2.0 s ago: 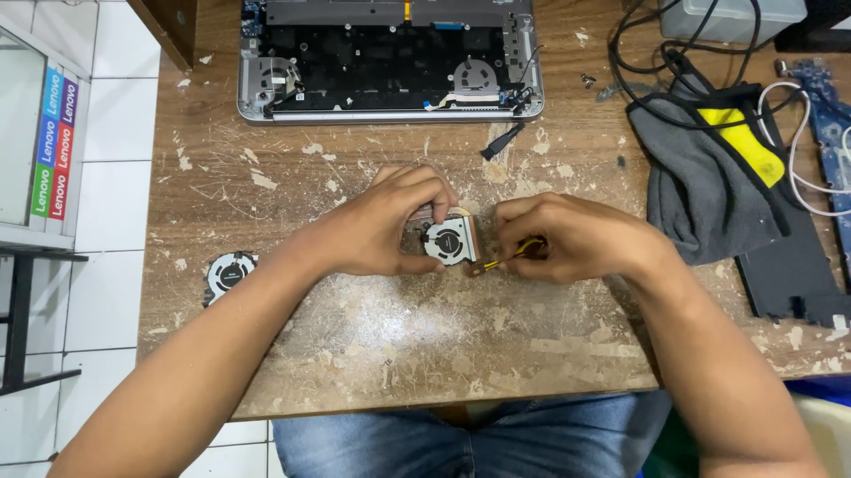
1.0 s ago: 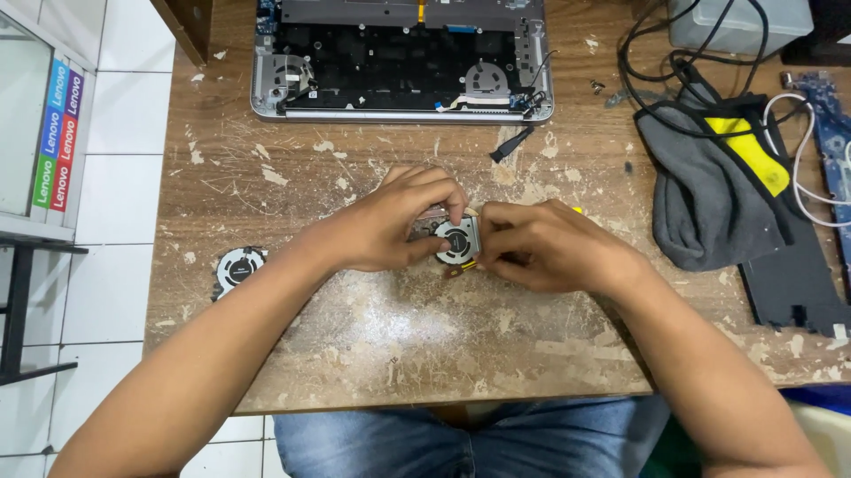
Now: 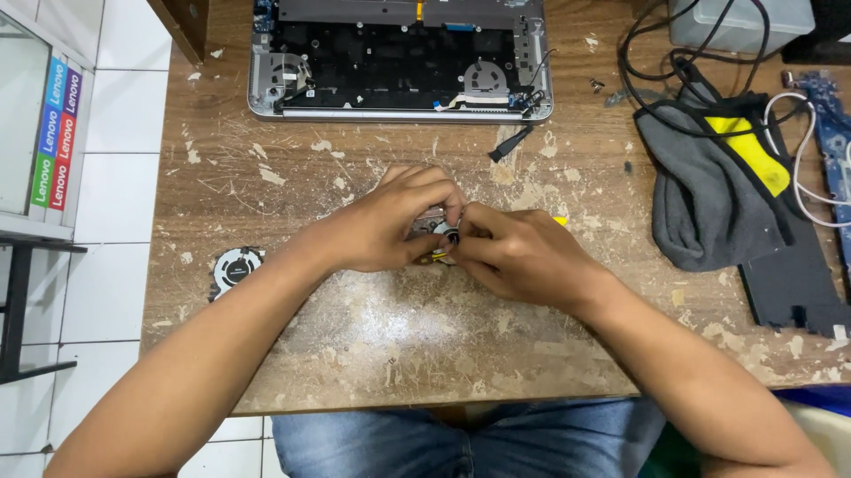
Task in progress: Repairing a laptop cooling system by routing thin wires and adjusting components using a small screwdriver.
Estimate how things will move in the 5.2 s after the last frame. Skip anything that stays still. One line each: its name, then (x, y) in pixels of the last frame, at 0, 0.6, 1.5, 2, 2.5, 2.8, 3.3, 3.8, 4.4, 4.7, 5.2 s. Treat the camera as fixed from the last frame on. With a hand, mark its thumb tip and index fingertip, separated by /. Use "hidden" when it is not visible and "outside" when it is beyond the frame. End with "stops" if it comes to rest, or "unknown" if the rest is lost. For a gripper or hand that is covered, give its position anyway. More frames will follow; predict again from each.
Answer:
copper heatsink with two fans: (439, 232) (446, 236) (446, 241) (447, 248) (445, 248) (447, 247) (446, 246) (446, 246) (447, 245) (445, 244) (447, 237)
small yellow-handled brush: (495, 242) (500, 246) (533, 206) (528, 210) (510, 212) (506, 213) (530, 208) (520, 212) (531, 201) (535, 203) (537, 196)
left hand: (439, 246)/(451, 229) (440, 240)/(449, 229) (453, 274)/(461, 214) (458, 285)/(462, 218) (458, 282)/(464, 214) (460, 282)/(464, 213) (457, 283)/(456, 221) (456, 279)/(456, 222) (449, 290)/(447, 206) (407, 256)/(400, 206) (403, 235)/(394, 214)
right hand: (463, 254)/(470, 267) (471, 265)/(471, 271) (504, 210)/(503, 212) (502, 217)/(496, 220) (486, 220)/(480, 224) (474, 220)/(468, 227) (503, 212)/(495, 216) (488, 214)/(487, 221) (501, 206)/(498, 205) (504, 210)/(501, 207) (503, 199)/(503, 199)

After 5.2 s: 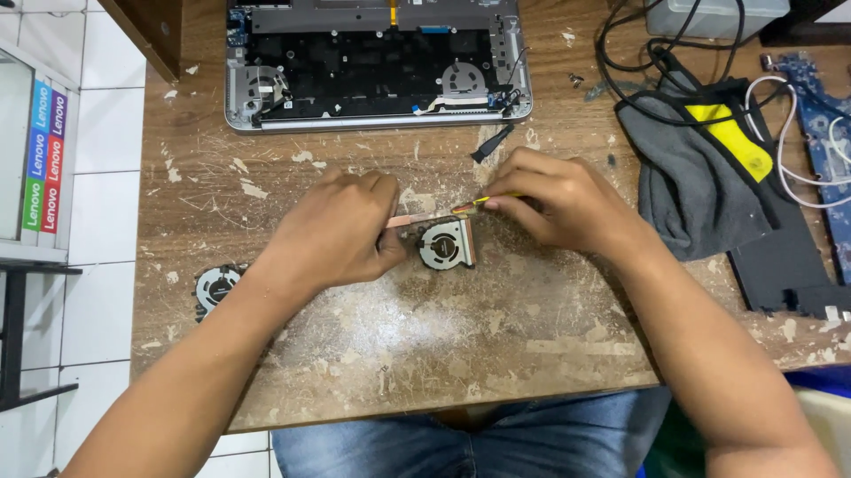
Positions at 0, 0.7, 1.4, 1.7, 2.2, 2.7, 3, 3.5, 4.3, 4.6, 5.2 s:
copper heatsink with two fans: (433, 242) (446, 213) (448, 220) (450, 228) (442, 220) (437, 216) (436, 215) (401, 205) (407, 257) (409, 264) (417, 261)
small yellow-handled brush: (520, 197) (551, 182) (530, 191) (525, 200) (520, 206) (517, 205) (522, 201) (522, 207) (521, 181) (509, 209) (503, 212)
left hand: (389, 243)/(380, 221) (400, 228)/(402, 224) (414, 230)/(401, 230) (413, 235)/(408, 227) (409, 234)/(407, 229) (410, 228)/(408, 223) (409, 225)/(405, 226) (411, 208)/(419, 192) (425, 217)/(439, 191) (434, 220)/(449, 194) (433, 214)/(452, 192)
right hand: (487, 201)/(487, 201) (518, 184)/(528, 190) (485, 198)/(502, 209) (478, 212)/(492, 223) (471, 219)/(480, 228) (473, 219)/(486, 230) (480, 216)/(496, 225) (477, 225)/(493, 232) (501, 170)/(496, 167) (485, 198)/(480, 199) (485, 200)/(479, 204)

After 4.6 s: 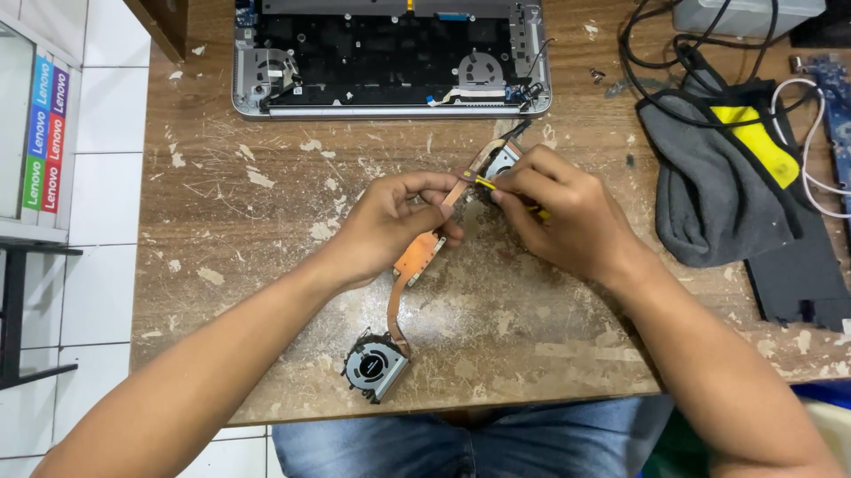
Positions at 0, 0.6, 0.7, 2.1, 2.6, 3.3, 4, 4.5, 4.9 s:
left hand: (445, 210)/(461, 184) (445, 204)/(464, 182) (443, 204)/(465, 180) (436, 176)/(471, 180) stops

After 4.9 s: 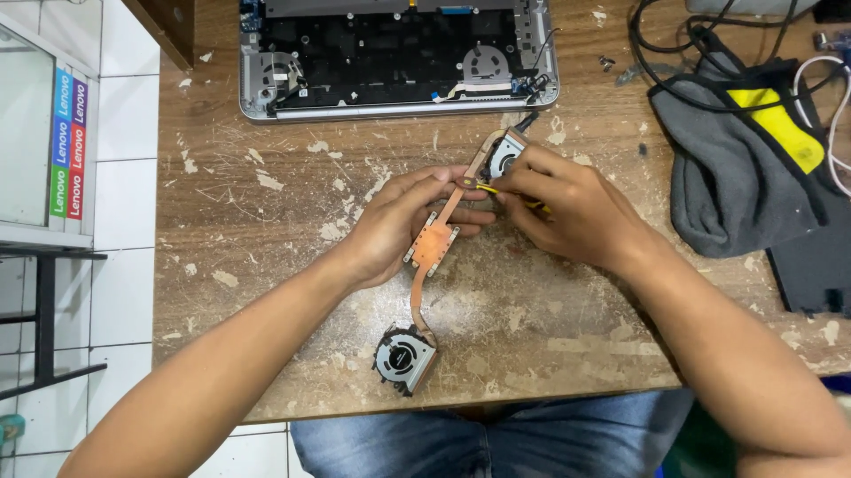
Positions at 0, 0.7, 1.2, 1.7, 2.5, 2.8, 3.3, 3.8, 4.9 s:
copper heatsink with two fans: (432, 244) (430, 244) (432, 247) (430, 249) (428, 268) (420, 275) stops
small yellow-handled brush: (527, 200) (528, 189) (528, 193) (527, 193) (533, 210) (541, 243) (534, 252) (539, 253) (530, 247)
left hand: (442, 172)/(477, 172) (442, 170)/(476, 171) (444, 174)/(477, 175) (442, 173)/(475, 174) (456, 218)/(483, 194) (455, 220)/(478, 209) (454, 219)/(476, 210) (454, 220)/(478, 210) (465, 218)/(481, 217)
right hand: (504, 195)/(498, 198) (512, 180)/(507, 182) (511, 184)/(500, 187) (515, 184)/(503, 187) (516, 210)/(519, 210) (514, 233)/(522, 231) (509, 235)/(512, 238) (512, 236)/(514, 241) (498, 223)/(511, 232)

